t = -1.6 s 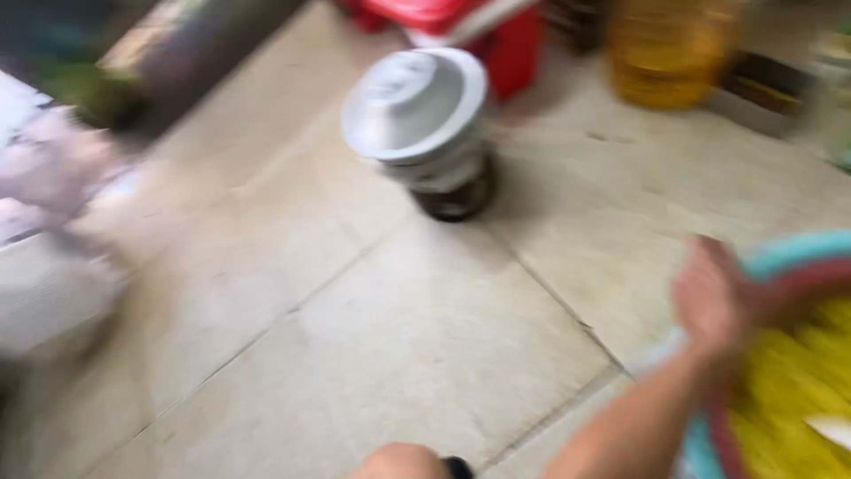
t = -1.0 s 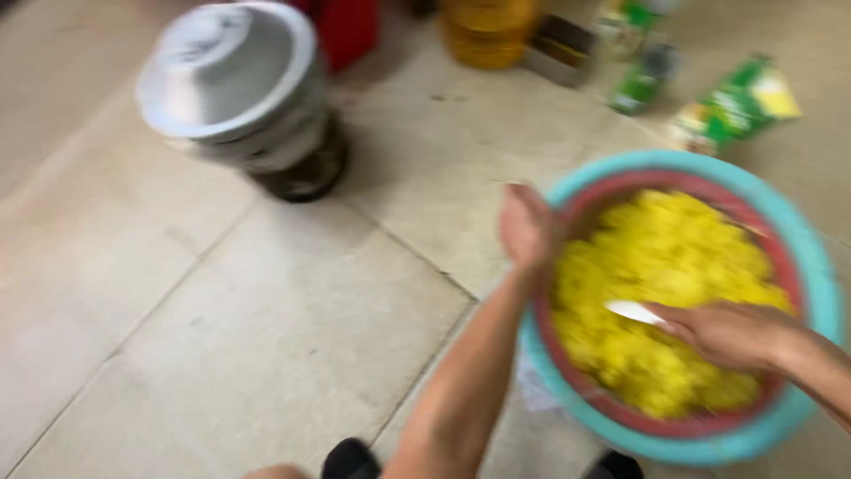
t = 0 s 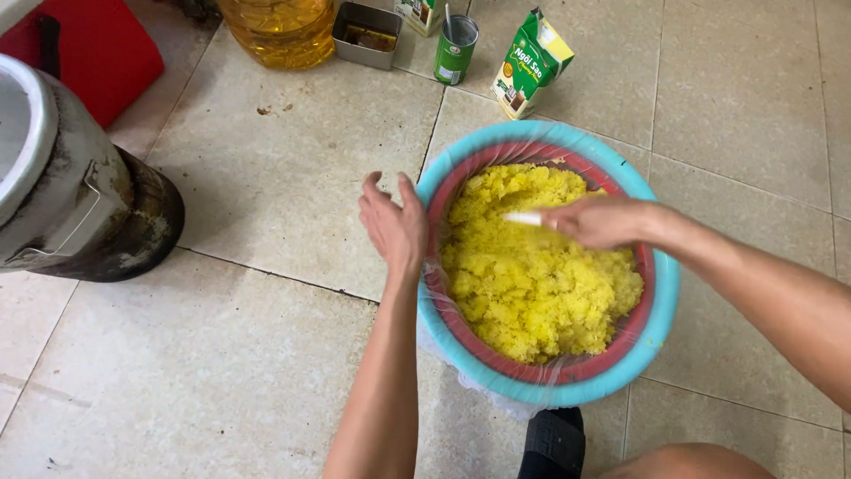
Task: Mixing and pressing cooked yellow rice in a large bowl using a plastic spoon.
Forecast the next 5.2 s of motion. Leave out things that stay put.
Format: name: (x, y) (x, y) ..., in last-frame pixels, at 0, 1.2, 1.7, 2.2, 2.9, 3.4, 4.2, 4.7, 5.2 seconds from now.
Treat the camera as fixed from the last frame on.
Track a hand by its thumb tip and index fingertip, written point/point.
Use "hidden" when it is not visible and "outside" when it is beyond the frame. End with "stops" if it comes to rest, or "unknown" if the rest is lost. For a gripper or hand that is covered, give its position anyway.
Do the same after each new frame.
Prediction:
white plastic rice spoon: (527, 218) (478, 267) (460, 278) (474, 292) (519, 232) (538, 219) (497, 206) (524, 241) (556, 247)
turquoise plastic basin: (545, 263) (532, 249) (521, 244) (524, 247) (557, 250) (552, 252) (555, 255) (556, 252) (564, 251)
red plastic colander: (541, 262) (529, 251) (521, 246) (523, 249) (557, 251) (552, 254) (555, 256) (556, 254) (562, 252)
sheer white mesh cloth: (540, 271) (529, 259) (520, 254) (520, 256) (551, 258) (547, 261) (551, 263) (552, 259) (559, 259)
mass of cooked yellow rice: (539, 263) (533, 251) (521, 249) (526, 250) (557, 250) (551, 251) (553, 257) (556, 254) (558, 251)
left hand: (402, 175)/(379, 180) (397, 229)/(392, 259) (396, 225)/(390, 255) (396, 226)/(392, 256) (443, 294)/(451, 304) (418, 219)/(372, 222) (450, 199)/(426, 201) (446, 201)/(426, 197) (432, 194)/(426, 197)
right hand: (551, 227)/(531, 218) (500, 275)/(488, 264) (489, 288)/(471, 279) (500, 295)/(475, 289) (536, 239)/(526, 234) (565, 232)/(545, 221) (523, 216)/(502, 204) (554, 244)/(527, 234) (594, 268)/(581, 264)

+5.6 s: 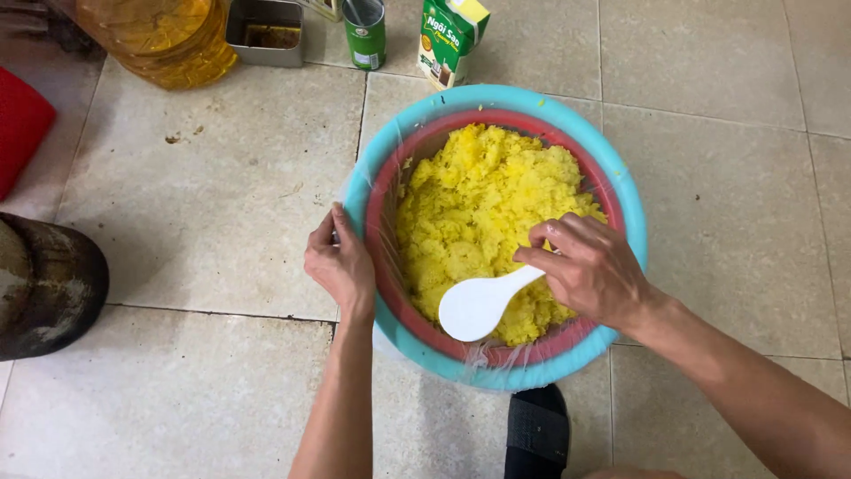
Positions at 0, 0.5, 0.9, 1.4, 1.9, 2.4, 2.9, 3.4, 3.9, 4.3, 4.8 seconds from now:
white plastic rice spoon: (484, 301) (489, 231) (518, 235) (500, 257) (421, 197) (381, 207) (412, 269) (406, 252) (409, 230) (413, 161) (485, 170)
turquoise plastic basin: (495, 237) (512, 239) (509, 245) (445, 250) (429, 251) (428, 257) (418, 252) (426, 253) (420, 251) (426, 254) (450, 253)
red plastic colander: (495, 239) (512, 239) (504, 244) (445, 250) (429, 250) (429, 258) (418, 253) (425, 253) (421, 250) (427, 253) (451, 253)
sheer white mesh cloth: (492, 247) (509, 248) (505, 252) (446, 259) (429, 263) (428, 272) (416, 267) (420, 268) (414, 265) (419, 268) (449, 267)
mass of cooked yellow rice: (496, 233) (496, 233) (501, 241) (442, 244) (436, 234) (423, 255) (418, 248) (434, 243) (429, 242) (437, 248) (454, 246)
left hand: (337, 206)/(332, 209) (313, 182)/(304, 185) (374, 117)/(364, 156) (251, 249)/(300, 296) (256, 293)/(310, 309) (270, 244)/(250, 251) (248, 244)/(280, 249) (250, 246)/(273, 248) (253, 239)/(270, 246) (254, 236)/(271, 245) (282, 272)/(317, 288)
right hand: (536, 260)/(519, 254) (526, 265)/(515, 224) (549, 266)/(556, 263) (541, 269)/(523, 253) (450, 196)/(443, 198) (444, 207)/(390, 188) (456, 253)/(412, 255) (457, 255)/(409, 240) (454, 245)/(408, 219) (454, 180)/(413, 143) (510, 192)/(469, 145)

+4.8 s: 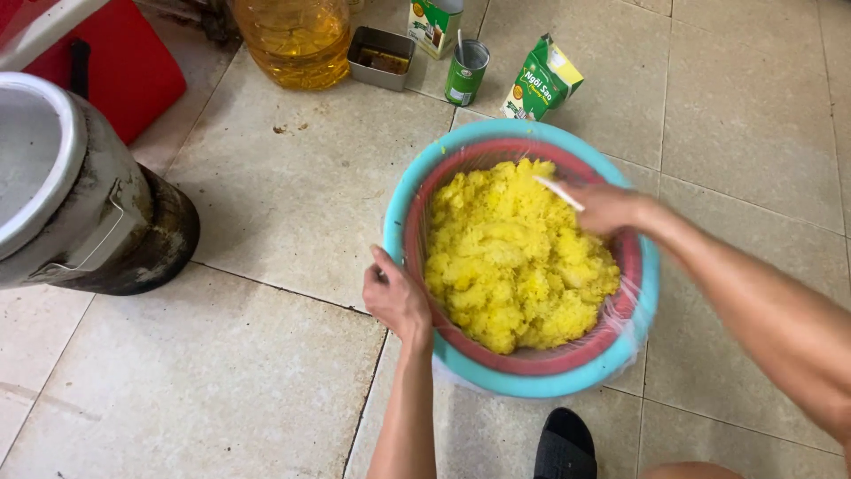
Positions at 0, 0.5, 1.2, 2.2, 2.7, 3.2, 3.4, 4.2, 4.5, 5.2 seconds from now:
white plastic rice spoon: (558, 193) (585, 237) (525, 90) (512, 92) hidden hidden hidden (642, 155) (596, 293) (678, 215)
turquoise plastic basin: (521, 258) (513, 265) (513, 265) (513, 265) (513, 265) (513, 265) (513, 265) (513, 265) (509, 252) (527, 284)
red plastic colander: (521, 258) (514, 265) (514, 265) (514, 265) (514, 265) (514, 265) (514, 265) (514, 265) (511, 252) (528, 281)
sheer white mesh cloth: (524, 266) (522, 271) (509, 258) (518, 257) (525, 195) (495, 196) (486, 198) (500, 256) (499, 257) (520, 294)
mass of cooked yellow rice: (519, 257) (506, 261) (506, 261) (506, 261) (523, 234) (497, 233) (501, 245) (495, 227) (490, 227) (501, 285)
left hand: (376, 247)/(396, 270) (346, 224)/(324, 226) (385, 136)/(395, 153) (431, 135)/(419, 150) (443, 40)/(426, 51) outside/(454, 0) (380, 65)/(348, 58) (327, 175)/(310, 181) (368, 196)/(377, 232) unknown
right hand: (579, 216)/(547, 170) (604, 286)/(568, 228) (528, 148)/(530, 153) (526, 140)/(536, 141) (577, 35)/(571, 49) (606, 27)/(601, 37) (605, 17)/(604, 25) (611, 213)/(605, 213) (584, 343)/(581, 338) (653, 244)/(652, 252)

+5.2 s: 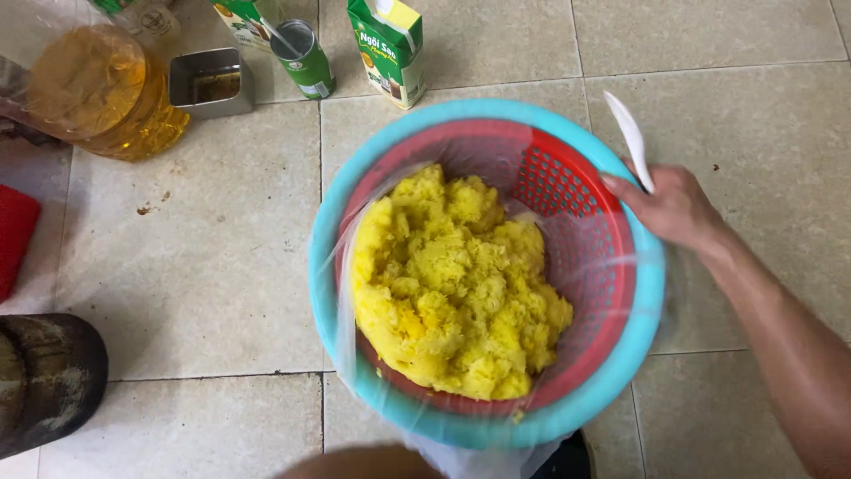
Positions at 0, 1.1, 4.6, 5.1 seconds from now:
white plastic rice spoon: (629, 137) (458, 97) hidden hidden
turquoise plastic basin: (487, 273) (442, 234) stops
red plastic colander: (487, 269) (439, 229) stops
sheer white mesh cloth: (479, 290) (447, 268) (431, 187) (447, 205)
mass of cooked yellow rice: (456, 286) (432, 270) (444, 237) (452, 253)
right hand: (607, 185)/(615, 190) (489, 142)/(504, 135) (646, 171)/(646, 175) unknown

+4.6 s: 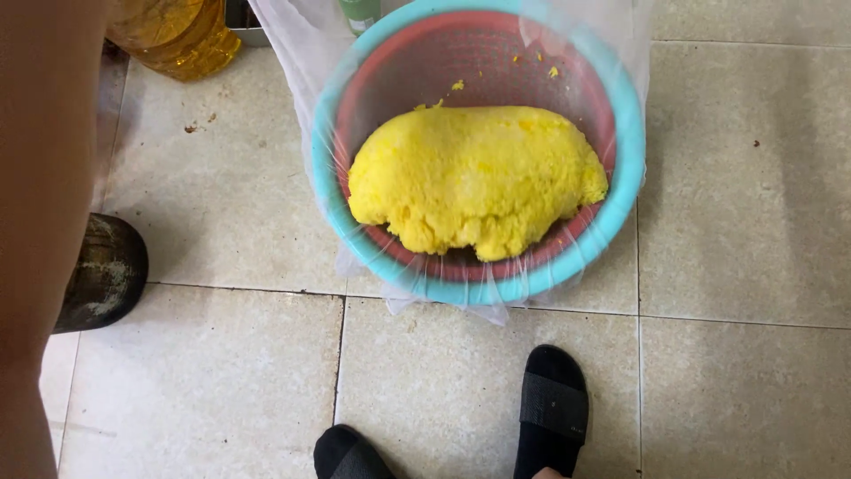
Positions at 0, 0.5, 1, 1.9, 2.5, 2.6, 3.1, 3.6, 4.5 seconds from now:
white plastic rice spoon: hidden hidden hidden (461, 112) (435, 209) (441, 242) (457, 202) (449, 203) (352, 214)
turquoise plastic basin: (479, 152) (479, 152) (479, 152) (466, 178) (415, 203) (413, 202) (411, 197) (425, 206) (422, 206)
red plastic colander: (476, 146) (476, 146) (476, 146) (466, 175) (415, 201) (416, 200) (414, 194) (424, 204) (423, 206)
sheer white mesh cloth: (472, 120) (486, 141) (499, 162) (470, 179) (423, 211) (421, 208) (422, 203) (429, 210) (420, 212)
mass of cooked yellow rice: (476, 180) (483, 195) (492, 213) (471, 204) (400, 217) (404, 212) (432, 207) stops

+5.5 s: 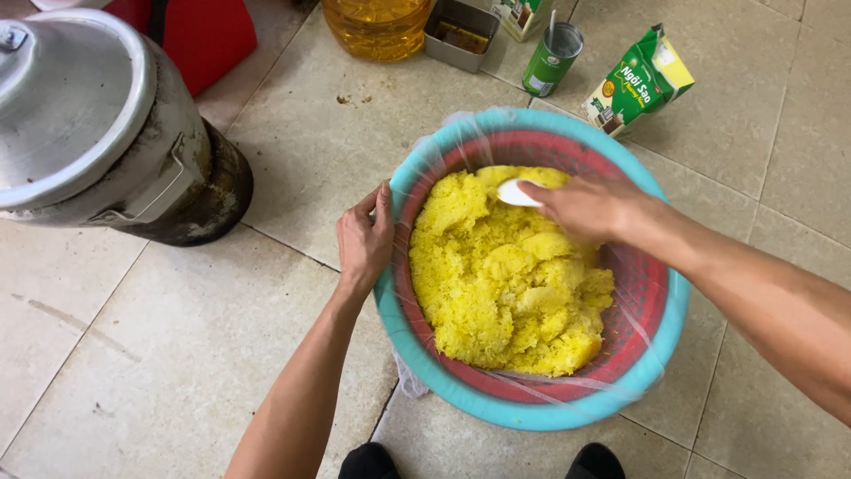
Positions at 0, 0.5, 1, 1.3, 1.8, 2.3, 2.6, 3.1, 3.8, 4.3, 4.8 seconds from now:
white plastic rice spoon: (521, 193) (463, 299) (473, 320) (478, 330) (567, 282) (586, 288) (549, 269) (481, 264) (543, 301) (505, 236) (594, 297)
right hand: (542, 215)/(518, 184) (493, 314)/(457, 283) (529, 317)/(456, 315) (529, 339)/(461, 332) (617, 301)/(549, 274) (617, 323)/(580, 279) (584, 305)/(546, 258) (505, 282)/(472, 255) (573, 318)/(537, 294) (524, 245)/(500, 227) (624, 325)/(599, 293)

